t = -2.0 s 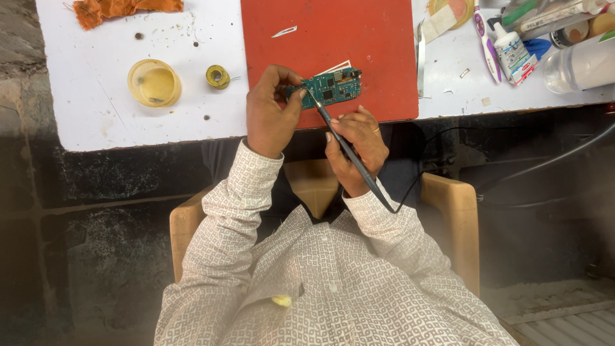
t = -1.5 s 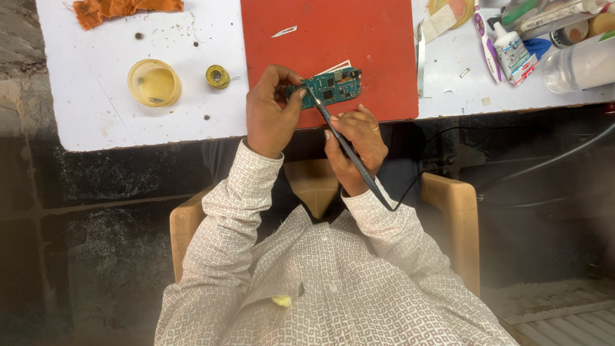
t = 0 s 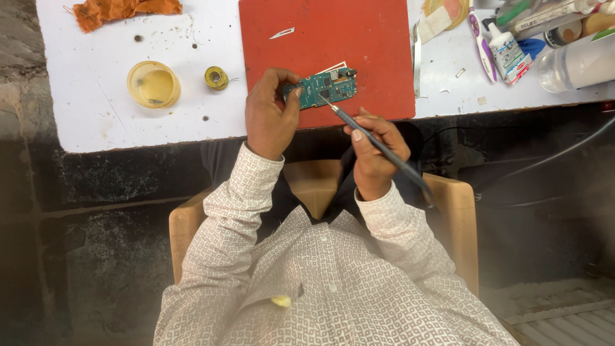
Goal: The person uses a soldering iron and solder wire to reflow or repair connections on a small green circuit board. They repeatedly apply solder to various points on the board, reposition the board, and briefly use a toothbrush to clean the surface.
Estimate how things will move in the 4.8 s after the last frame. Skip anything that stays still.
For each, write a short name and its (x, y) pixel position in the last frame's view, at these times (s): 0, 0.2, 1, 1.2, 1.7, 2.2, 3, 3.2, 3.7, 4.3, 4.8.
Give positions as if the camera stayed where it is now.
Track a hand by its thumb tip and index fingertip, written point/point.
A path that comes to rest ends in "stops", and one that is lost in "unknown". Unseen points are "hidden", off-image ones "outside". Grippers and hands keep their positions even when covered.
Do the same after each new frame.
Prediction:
soldering iron: (375, 142) (381, 136) (397, 136) (394, 136) (376, 132) (375, 134) (396, 116) (416, 129) (414, 123) (395, 134) (393, 135)
small yellow solder wire spool: (216, 78) (216, 78) (216, 78) (217, 76) (266, 109) (289, 122) (283, 123) (283, 121) (290, 123) (306, 130) (306, 130)
left hand: (298, 90)/(294, 82) (295, 92)/(295, 81) (223, 86)/(195, 54) (230, 82)/(204, 51) (275, 113)/(264, 94) (300, 128)/(292, 103) (294, 127)/(285, 105) (295, 125)/(286, 103) (301, 128)/(293, 106) (316, 137)/(312, 112) (315, 136)/(311, 111)
right hand: (357, 129)/(361, 120) (370, 129)/(371, 120) (397, 131)/(390, 126) (395, 133)/(389, 126) (376, 128)/(368, 121) (378, 124)/(362, 126) (381, 91)/(386, 79) (399, 111)/(401, 103) (422, 114)/(411, 117) (398, 126)/(383, 125) (397, 128)/(382, 128)

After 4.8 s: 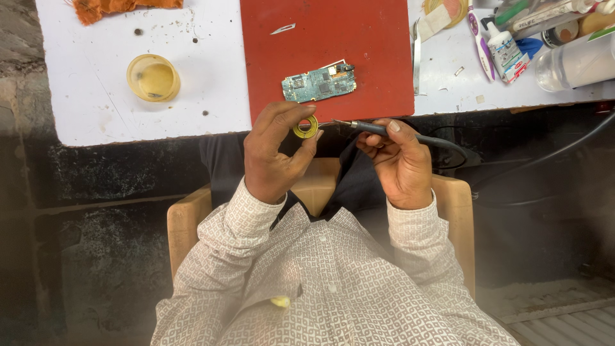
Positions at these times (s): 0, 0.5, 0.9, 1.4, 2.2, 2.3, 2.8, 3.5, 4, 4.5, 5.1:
soldering iron: (392, 133) (389, 133) (389, 134) (389, 134) (393, 131) (393, 130) (397, 134) (347, 143) stops
small yellow solder wire spool: (306, 126) (306, 126) (305, 124) (265, 102) (213, 71) (204, 67) stops
right hand: (396, 125)/(381, 125) (394, 127)/(377, 126) (395, 129)/(380, 126) (395, 128)/(379, 126) (400, 127)/(383, 126) (400, 125)/(385, 125) (388, 125)/(386, 114) (327, 127)/(334, 116) stops

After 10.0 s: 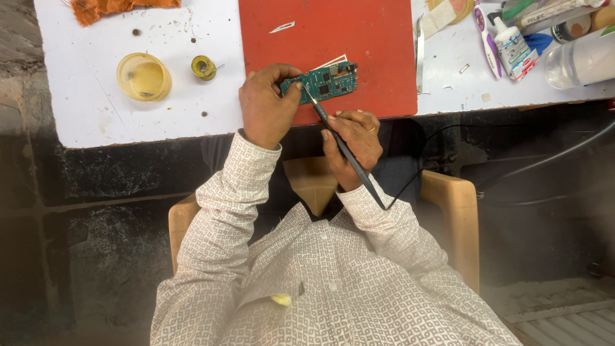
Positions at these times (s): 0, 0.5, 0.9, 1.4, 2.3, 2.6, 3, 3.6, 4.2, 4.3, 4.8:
soldering iron: (341, 145) (340, 144) (341, 145) (341, 145) (339, 143) (342, 146) (361, 143) (381, 129) (379, 106) (378, 100) (367, 97)
green circuit board: (320, 84) (320, 84) (319, 84) (320, 84) (320, 83) (320, 83) (320, 83) (321, 85) (306, 71) stops
left hand: (296, 84)/(296, 76) (296, 84)/(297, 75) (296, 84)/(296, 76) (296, 85)/(295, 76) (296, 84)/(296, 76) (296, 84)/(296, 75) (297, 85)/(296, 74) (298, 87)/(293, 64) (293, 57)/(287, 32) (294, 54)/(290, 32) (288, 56)/(283, 30)
right hand: (323, 129)/(329, 119) (321, 128)/(329, 119) (323, 128)/(330, 119) (323, 128)/(329, 118) (322, 125)/(328, 115) (323, 128)/(331, 119) (343, 131)/(349, 120) (360, 124)/(365, 110) (368, 98)/(370, 86) (367, 93)/(370, 81) (353, 88)/(357, 77)

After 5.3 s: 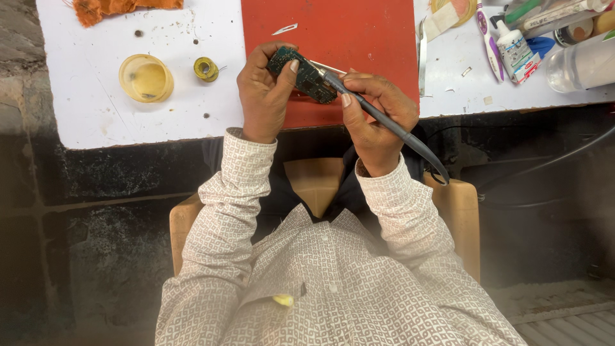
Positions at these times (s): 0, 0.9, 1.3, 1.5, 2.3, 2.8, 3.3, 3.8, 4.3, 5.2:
soldering iron: (364, 105) (359, 101) (358, 100) (358, 99) (358, 99) (360, 101) (358, 100) (357, 98) (356, 98) (417, 125)
thin white plastic frame: (329, 67) (329, 68) (328, 67) (328, 66) (328, 66) (329, 67) (327, 67) (326, 66) (326, 67) (314, 62)
left hand: (295, 61)/(292, 48) (298, 65)/(294, 52) (298, 66)/(295, 53) (298, 65)/(295, 53) (298, 64)/(295, 51) (298, 65)/(295, 52) (297, 64)/(294, 52) (298, 65)/(295, 52) (297, 64)/(295, 52) (280, 69)/(281, 52)
right hand: (345, 92)/(349, 83) (342, 91)/(345, 84) (342, 90)/(345, 82) (341, 89)/(344, 80) (344, 89)/(344, 80) (344, 90)/(346, 82) (343, 90)/(345, 81) (343, 89)/(344, 79) (341, 87)/(343, 78) (403, 109)/(407, 102)

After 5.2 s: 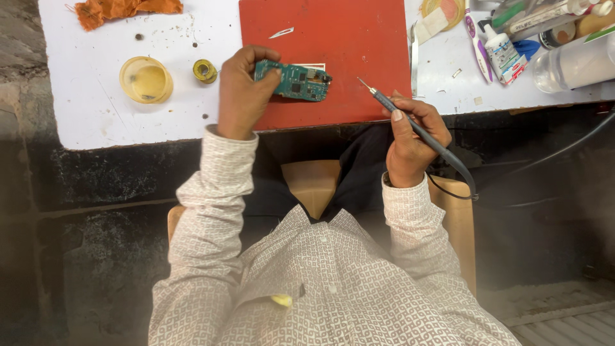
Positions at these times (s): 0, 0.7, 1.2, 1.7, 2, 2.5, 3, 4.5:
soldering iron: (410, 125) (395, 135) (393, 148) (387, 153) (389, 148) (350, 120) (344, 115) (378, 133)
green circuit board: (293, 82) (320, 85) (320, 92) (323, 91) (324, 91) (324, 91) (325, 88) (336, 111)
thin white plastic frame: (309, 65) (303, 75) (310, 73) (309, 81) (310, 81) (304, 80) (294, 86) hidden
left hand: (277, 72)/(277, 56) (297, 100)/(292, 90) (310, 101)/(303, 72) (314, 109)/(314, 97) (317, 97)/(319, 84) (312, 83)/(296, 70) (300, 88)/(287, 73) unknown
right hand: (396, 109)/(400, 103) (381, 122)/(384, 114) (382, 136)/(384, 127) (368, 137)/(366, 130) (374, 133)/(372, 127) (314, 125)/(340, 98) (310, 119)/(336, 93) (353, 118)/(366, 99)

